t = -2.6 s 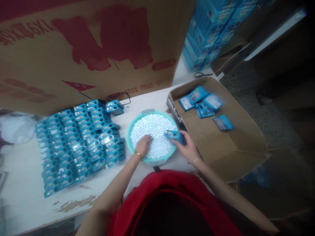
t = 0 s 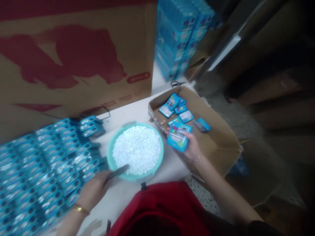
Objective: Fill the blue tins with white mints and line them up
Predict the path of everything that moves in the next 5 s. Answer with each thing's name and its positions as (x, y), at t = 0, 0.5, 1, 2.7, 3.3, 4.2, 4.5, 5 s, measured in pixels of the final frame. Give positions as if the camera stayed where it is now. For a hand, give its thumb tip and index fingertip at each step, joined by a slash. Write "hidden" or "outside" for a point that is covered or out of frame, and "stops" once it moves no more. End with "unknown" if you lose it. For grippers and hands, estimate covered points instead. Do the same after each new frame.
narrow metal scoop: (118, 172) (136, 159) (137, 160) hidden (131, 166) (134, 159) (134, 161) (134, 167)
blue mint tin: (179, 138) (162, 180) (159, 159) hidden (145, 168) (154, 153) (154, 157) (145, 164)
left hand: (112, 179)/(116, 174) (139, 159)/(138, 156) (129, 167)/(130, 162) unknown
right hand: (183, 132)/(173, 129) (164, 169)/(162, 165) (161, 161)/(161, 153) unknown

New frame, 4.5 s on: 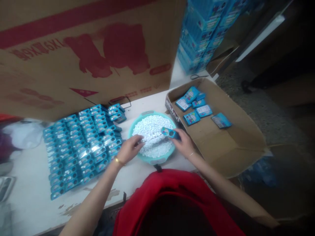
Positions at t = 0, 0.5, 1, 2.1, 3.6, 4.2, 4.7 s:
narrow metal scoop: (152, 139) (152, 140) (150, 139) (149, 133) (155, 135) (132, 108) (119, 116)
blue mint tin: (170, 134) (163, 138) (172, 131) (166, 136) (170, 139) (131, 113) (119, 117)
left hand: (144, 143)/(144, 140) (147, 142)/(146, 144) (149, 142)/(150, 141) (140, 140)/(140, 140) (149, 143)/(152, 133) (131, 118)/(128, 116) (120, 122)/(117, 118)
right hand: (171, 138)/(172, 131) (165, 143)/(163, 135) (173, 137)/(176, 129) (167, 141)/(166, 133) (165, 144)/(165, 135) (188, 117)/(185, 107) (190, 120)/(185, 111)

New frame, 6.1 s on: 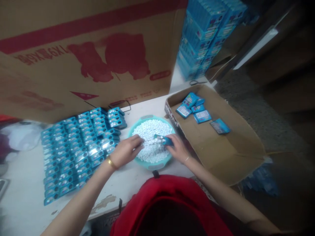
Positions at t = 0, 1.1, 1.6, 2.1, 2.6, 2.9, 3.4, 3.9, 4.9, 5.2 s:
narrow metal scoop: (149, 142) (138, 142) (151, 144) (150, 142) (141, 143) (149, 144) (151, 142) (140, 140) (153, 142) (156, 142)
blue mint tin: (163, 140) (165, 139) (170, 142) (162, 143) (167, 140) (170, 138) (164, 141) (167, 139) (165, 142) (164, 142)
left hand: (142, 146)/(145, 143) (135, 145)/(134, 145) (145, 147)/(145, 145) (146, 146)/(145, 147) (138, 146)/(138, 145) (150, 145)/(151, 143) (145, 145)/(146, 143) (136, 144)/(136, 143) (146, 145)/(146, 145) (144, 145)/(146, 146)
right hand: (168, 144)/(165, 138) (166, 145)/(165, 136) (172, 147)/(174, 140) (165, 147)/(162, 140) (170, 145)/(169, 138) (172, 143)/(174, 136) (168, 146)/(164, 139) (171, 145)/(168, 138) (168, 146)/(164, 139) (167, 146)/(164, 139)

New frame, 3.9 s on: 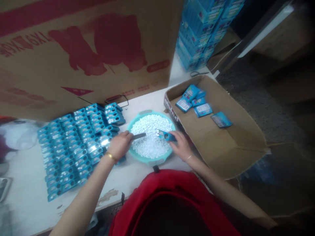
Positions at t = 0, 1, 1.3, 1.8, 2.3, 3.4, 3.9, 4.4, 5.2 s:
narrow metal scoop: (139, 136) (152, 139) (155, 139) (149, 138) (150, 141) (155, 140) (119, 113) (121, 119) (145, 133)
blue mint tin: (166, 136) (163, 138) (162, 139) (173, 133) (167, 137) (152, 148) (122, 118) (122, 124) (118, 124)
blue mint tin: (191, 93) (191, 93) (191, 93) (191, 93) (191, 93) (191, 93) (189, 92) (180, 107) (158, 143)
left hand: (135, 140)/(135, 139) (145, 142)/(145, 141) (142, 143)/(145, 143) (149, 142)/(150, 141) (142, 144)/(144, 141) (150, 153)/(148, 139) (121, 121)/(117, 119) (120, 126)/(116, 121) (158, 144)/(150, 139)
right hand: (171, 141)/(168, 134) (168, 142)/(164, 135) (167, 142)/(163, 135) (174, 139)/(176, 131) (172, 141)/(170, 133) (159, 150)/(157, 143) (189, 91)/(196, 86) unknown

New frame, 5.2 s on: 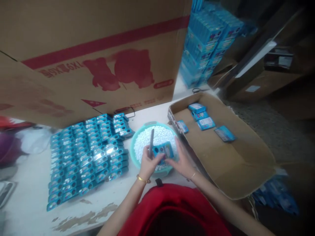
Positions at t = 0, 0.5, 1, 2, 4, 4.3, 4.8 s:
narrow metal scoop: (152, 142) hidden hidden (157, 150) (153, 149) (143, 152) (154, 151)
blue mint tin: (163, 152) (175, 149) (164, 152) (165, 150) (166, 150) (171, 151) (176, 146)
right hand: (167, 157)/(174, 137) (173, 148)/(170, 143) (163, 148)/(164, 144) (170, 155)/(166, 147) (170, 156)/(166, 148) (174, 155)/(173, 147) (177, 151)/(178, 144)

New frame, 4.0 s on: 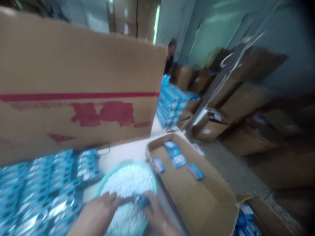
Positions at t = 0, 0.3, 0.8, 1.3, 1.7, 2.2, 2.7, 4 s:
narrow metal scoop: (126, 200) (112, 208) (127, 203) (130, 203) (119, 203) (129, 203) (133, 202) (127, 205)
blue mint tin: (141, 201) (147, 201) (153, 193) (140, 204) (150, 197) (153, 194) (141, 201) (143, 200)
left hand: (109, 207)/(119, 206) (109, 210)/(110, 210) (115, 210)/(117, 205) (121, 209)/(123, 213) (114, 209)/(114, 208) (118, 208)/(119, 202) (123, 207)/(125, 210) (118, 211)/(119, 207)
right hand: (145, 209)/(141, 198) (150, 206)/(150, 195) (154, 200)/(155, 190) (144, 210)/(141, 199) (151, 205)/(151, 194) (154, 201)/(155, 191) (145, 207)/(143, 196) (145, 208)/(146, 196)

